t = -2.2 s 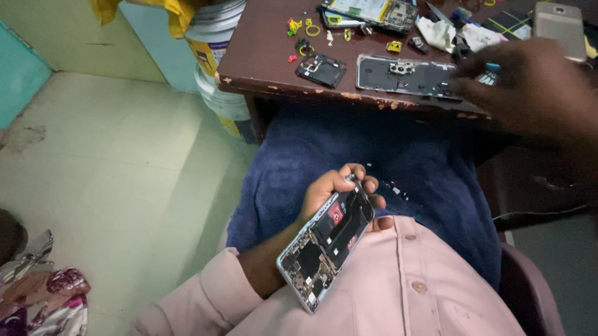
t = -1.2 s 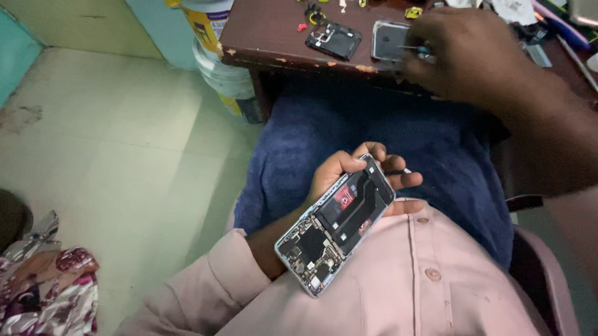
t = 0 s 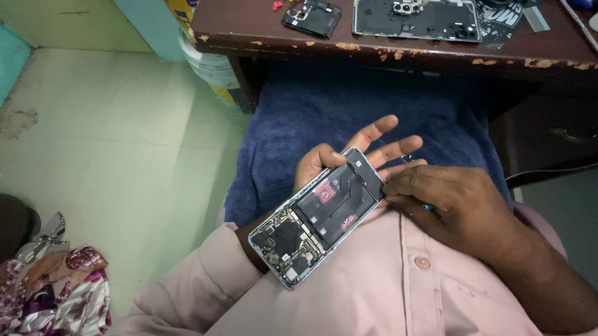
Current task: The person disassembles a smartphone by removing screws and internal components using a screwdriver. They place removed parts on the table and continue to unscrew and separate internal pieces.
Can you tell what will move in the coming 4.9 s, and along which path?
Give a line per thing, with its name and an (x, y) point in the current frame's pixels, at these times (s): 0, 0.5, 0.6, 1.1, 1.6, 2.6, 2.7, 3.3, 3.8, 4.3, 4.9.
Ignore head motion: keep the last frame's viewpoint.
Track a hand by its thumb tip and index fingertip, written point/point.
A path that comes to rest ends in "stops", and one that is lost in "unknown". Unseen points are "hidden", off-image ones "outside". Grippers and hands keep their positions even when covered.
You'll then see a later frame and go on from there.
teal precision screwdriver: (428, 207) (439, 198) (459, 178) (455, 143) (481, 149) (441, 193) (441, 191) (435, 203) (432, 198) (423, 199) (425, 196)
left hand: (338, 162)/(394, 122) (333, 155)/(389, 124) (337, 158)/(388, 124) (335, 159)/(385, 131) (334, 161)/(386, 134) stops
right hand: (394, 207)/(393, 194) (402, 200)/(406, 179) (431, 175)/(441, 151) (444, 153)/(464, 123) (459, 161)/(483, 143) (426, 203)/(475, 166) (425, 199)/(472, 167) (432, 211)/(441, 204) (446, 204)/(435, 171) (435, 211)/(426, 175) (445, 217)/(424, 168)

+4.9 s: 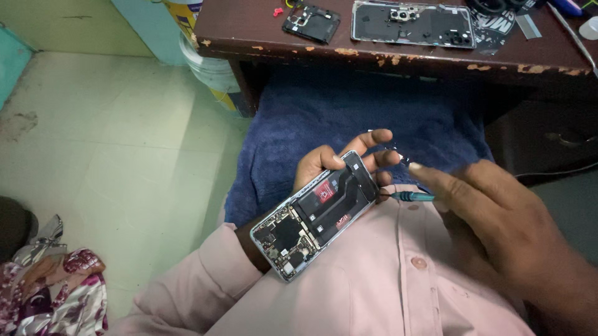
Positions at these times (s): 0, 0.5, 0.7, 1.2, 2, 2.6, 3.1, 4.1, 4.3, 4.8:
opened smartphone: (315, 216) (315, 216) (315, 216) (315, 215) (424, 190) (466, 141) (387, 184) (371, 171) (373, 169) (379, 164)
teal precision screwdriver: (422, 197) (418, 199) (415, 198) (420, 198) (454, 223) (480, 198) hidden hidden hidden hidden
left hand: (336, 165)/(384, 139) (337, 163)/(385, 139) (337, 162)/(384, 138) (338, 163)/(384, 137) (458, 157)/(481, 101) (351, 74)/(379, 68) (379, 117)/(432, 151) (345, 122)/(403, 109) (347, 119)/(403, 105) (358, 112)/(414, 101)
right hand: (442, 218)/(421, 170) (431, 218)/(416, 178) (430, 214)/(416, 181) (438, 209)/(422, 172) (419, 268)/(412, 196) (425, 233)/(430, 151) (426, 211)/(407, 138) (410, 24)/(412, 18) (405, 21)/(410, 9) (416, 19)/(426, 5)

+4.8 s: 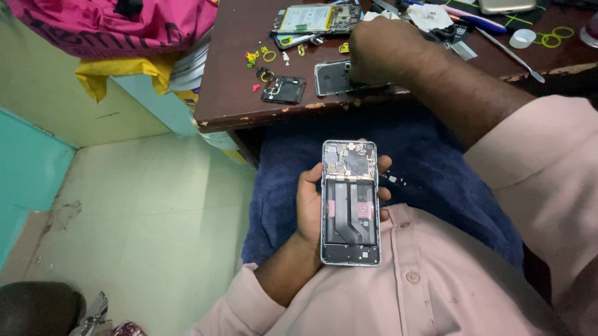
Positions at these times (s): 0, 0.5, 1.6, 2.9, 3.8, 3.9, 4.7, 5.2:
opened smartphone: (350, 203) (348, 205) (347, 207) (347, 209) (344, 206) (344, 207) (345, 207) (353, 232)
silver triple-lens camera module: (348, 66) (348, 66) (352, 66) (362, 63) (375, 64) (375, 65) (381, 64) (386, 116)
left hand: (322, 162)/(366, 144) (319, 164)/(365, 144) (322, 167)/(370, 154) (324, 168)/(370, 156) (323, 167)/(367, 154) (323, 166)/(368, 155) (322, 166)/(368, 154) (346, 182)/(388, 200)
right hand: (359, 74)/(365, 61) (358, 71)/(360, 64) (377, 65)/(333, 59) (383, 63)/(347, 52) (380, 74)/(371, 51) (378, 75)/(374, 48) (386, 66)/(378, 48) (403, 113)/(398, 101)

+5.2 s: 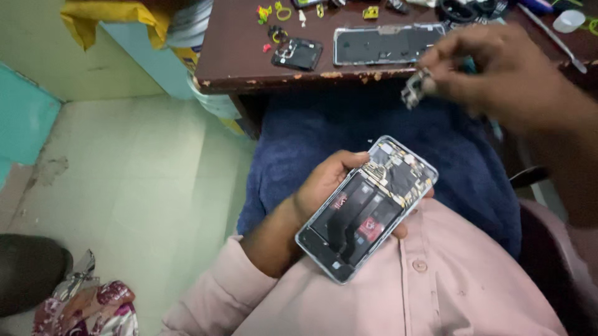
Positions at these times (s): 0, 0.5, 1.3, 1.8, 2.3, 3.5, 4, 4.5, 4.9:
opened smartphone: (367, 209) (357, 238) (359, 247) (358, 248) (357, 247) (354, 253) (355, 255) stops
teal precision screwdriver: (469, 65) (504, 209) (481, 203) (461, 205) (459, 204) hidden (476, 269) (478, 268) hidden
silver triple-lens camera module: (416, 88) (435, 192) (412, 209) (401, 213) (400, 212) (398, 214) (400, 218) stops
left hand: (364, 157)/(408, 178) (373, 217)/(411, 216) (379, 223)/(408, 226) (378, 222)/(406, 228) (375, 217)/(382, 232) (383, 221)/(387, 228) (381, 226)/(385, 234) (385, 234)/(385, 238) (384, 235)/(387, 232)
right hand: (436, 85)/(430, 72) (458, 199)/(450, 179) (436, 224)/(430, 197) (422, 228)/(415, 204) (419, 227)/(412, 202) (417, 224)/(416, 234) (417, 217)/(420, 232) (424, 216)/(429, 233) (420, 219)/(419, 232)

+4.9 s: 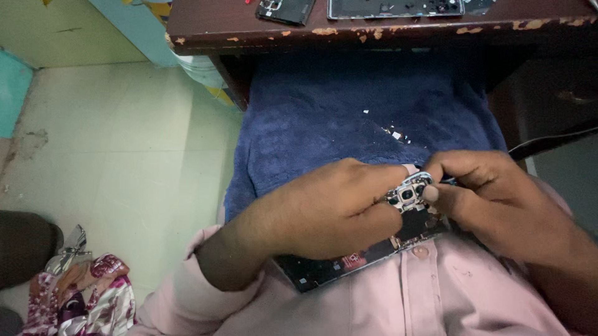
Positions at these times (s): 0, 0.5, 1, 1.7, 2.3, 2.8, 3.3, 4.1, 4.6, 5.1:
opened smartphone: (361, 234) (358, 234) (357, 234) (358, 234) (362, 223) (371, 223) (357, 178) (338, 172) (332, 175) (337, 179)
teal precision screwdriver: hidden hidden hidden hidden hidden (483, 199) (452, 143) outside outside outside
silver triple-lens camera module: (410, 194) (404, 191) (404, 190) (402, 183) (401, 173) (404, 175) (353, 112) (322, 110) (317, 116) (321, 120)
left hand: (391, 212)/(393, 209) (384, 208)/(391, 204) (385, 206)/(384, 204) (389, 207)/(394, 184) (393, 202)/(412, 173) (395, 200)/(413, 176) (340, 117)/(396, 112) (280, 83)/(374, 95) (279, 90)/(364, 103) (285, 94)/(368, 105)
right hand: (428, 193)/(426, 208) (422, 198)/(408, 206) (419, 197)/(406, 207) (412, 194)/(388, 198) (408, 180)/(394, 181) (463, 129)/(455, 151) (446, 132)/(442, 106) outside outside outside

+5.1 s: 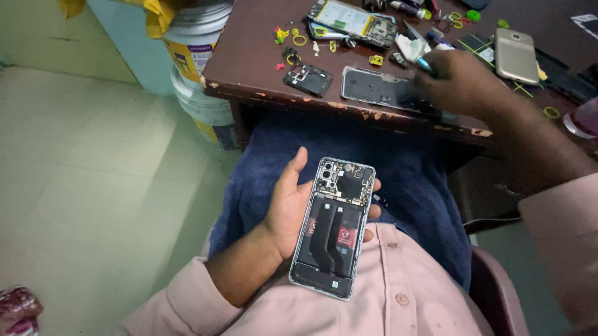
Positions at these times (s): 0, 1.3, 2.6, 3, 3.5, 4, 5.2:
opened smartphone: (333, 229) (332, 222) (375, 225) (385, 225) (388, 226) (382, 226) (391, 233)
teal precision screwdriver: (425, 64) (391, 77) (431, 243) (477, 210) (477, 212) (475, 213) (486, 226)
silver triple-lens camera module: (327, 175) (328, 170) (390, 181) (395, 183) (396, 186) (387, 184) (406, 198)
black motherboard cover plate: (307, 79) (351, 85) (404, 192) (415, 197) (417, 200) (410, 198) (425, 211)
left hand: (300, 147)/(368, 170) (297, 145)/(357, 167) (379, 208)/(399, 158) (381, 214)/(402, 166) (390, 186)/(403, 192) (383, 178)/(389, 195) (409, 187)/(394, 205)
right hand: (412, 76)/(421, 80) (358, 111)/(372, 82) (389, 221)/(416, 180) (432, 202)/(441, 178) (427, 207)/(430, 204) (438, 206)/(415, 196) (448, 213)/(437, 224)

